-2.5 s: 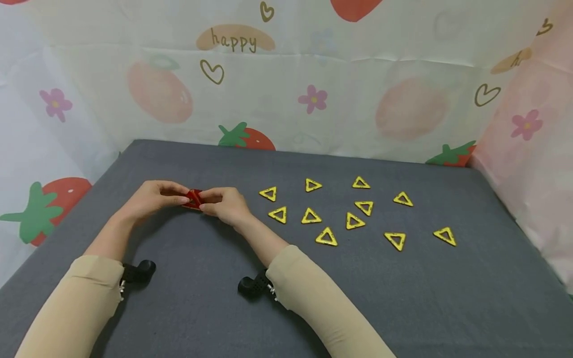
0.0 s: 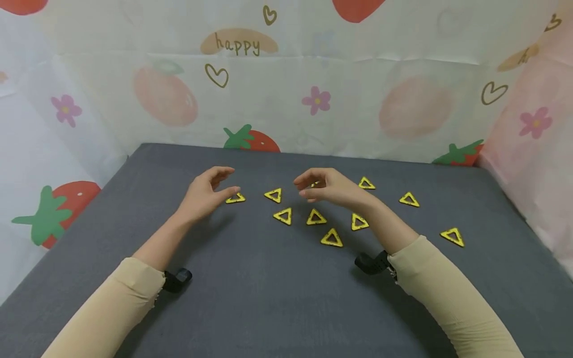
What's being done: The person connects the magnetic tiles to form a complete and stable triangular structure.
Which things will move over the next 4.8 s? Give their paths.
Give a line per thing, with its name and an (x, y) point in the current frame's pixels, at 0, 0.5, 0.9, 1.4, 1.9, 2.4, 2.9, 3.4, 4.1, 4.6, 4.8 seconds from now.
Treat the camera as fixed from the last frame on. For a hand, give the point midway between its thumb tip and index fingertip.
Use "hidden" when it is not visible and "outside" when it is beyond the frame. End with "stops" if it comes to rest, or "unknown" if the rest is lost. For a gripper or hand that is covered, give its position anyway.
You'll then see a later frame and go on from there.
yellow and red triangular tile: (235, 197) (235, 197) (236, 196) (236, 196) (237, 196) (238, 197) (241, 201) (260, 203) (320, 265) (327, 273) (326, 274)
left hand: (237, 179) (241, 185) (237, 189) (237, 191) (238, 191) (239, 192) (240, 192) (258, 194) (316, 250) (322, 259) (321, 260)
right hand: (293, 190) (321, 213) (326, 223) (327, 231) stops

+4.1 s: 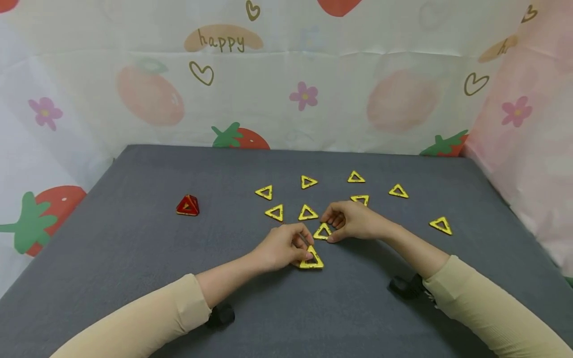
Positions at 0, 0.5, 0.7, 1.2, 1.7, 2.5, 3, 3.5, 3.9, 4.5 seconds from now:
yellow and red triangular tile: (312, 260) (318, 267) stops
yellow and red triangular tile: (323, 233) (323, 233) (323, 233) (324, 233) (329, 235) (329, 257) (328, 262) stops
left hand: (307, 245) (313, 254) (313, 255) (311, 259) (311, 261) stops

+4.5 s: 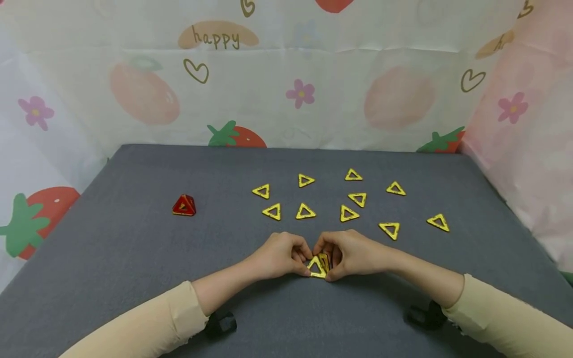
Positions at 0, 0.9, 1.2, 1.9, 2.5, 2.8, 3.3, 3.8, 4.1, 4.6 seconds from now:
yellow and red triangular tile: (273, 212) (273, 212) (273, 212) (274, 212) (273, 211) (273, 211) (277, 211) (292, 228) (300, 246) (301, 257)
left hand: (306, 262) (282, 218) (271, 204) (275, 208) (275, 209) (273, 209) (274, 208) (286, 223) (294, 237) (296, 247)

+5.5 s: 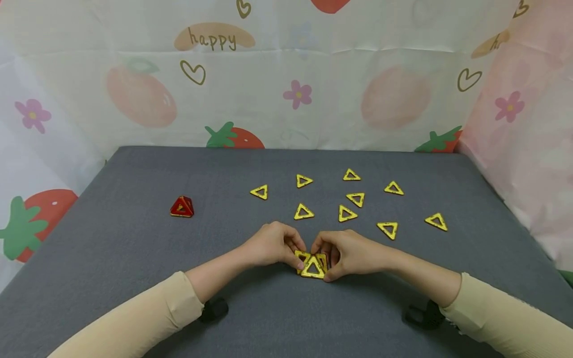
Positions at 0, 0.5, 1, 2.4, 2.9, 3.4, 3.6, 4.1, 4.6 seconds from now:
left hand: (301, 254) (303, 257) (305, 258) (305, 261) (304, 262) (304, 260) (304, 260) (296, 250) (277, 204)

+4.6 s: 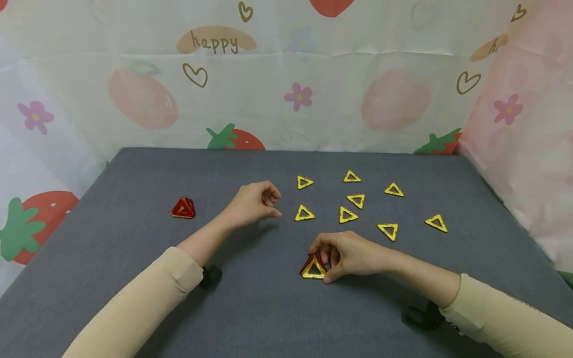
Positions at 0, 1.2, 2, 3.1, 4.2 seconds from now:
yellow and red triangular tile: hidden (262, 193) (264, 198) (293, 217) (314, 263)
left hand: (278, 205) (264, 187) (264, 190) (292, 214) (311, 251)

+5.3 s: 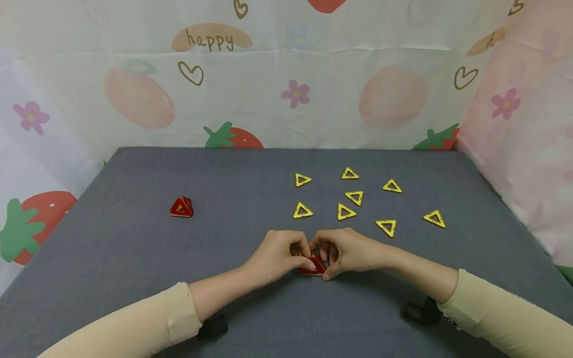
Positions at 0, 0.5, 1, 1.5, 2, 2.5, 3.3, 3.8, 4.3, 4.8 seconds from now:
yellow and red triangular tile: (312, 271) (312, 271) (312, 271) (311, 272) (311, 271) (303, 255) (248, 206) (222, 200) (215, 206) (214, 208)
yellow and red triangular tile: (320, 263) (319, 262) (318, 262) (318, 263) (317, 262) (309, 247) (254, 200) (227, 194) (220, 201) (219, 203)
yellow and red triangular tile: (305, 265) (307, 263) (307, 263) (307, 263) (306, 262) (298, 247) (244, 200) (217, 194) (210, 201) (209, 203)
yellow and red triangular tile: (312, 266) (312, 265) (312, 265) (312, 266) (311, 264) (303, 249) (248, 201) (221, 196) (214, 203) (214, 205)
left hand: (307, 257) (306, 259) (304, 261) (302, 261) (301, 260) (294, 246) (243, 198) (220, 191) (214, 190) (215, 192)
right hand: (310, 260) (314, 258) (314, 263) (314, 263) (314, 261) (305, 247) (253, 203) (229, 196) (222, 201) (222, 203)

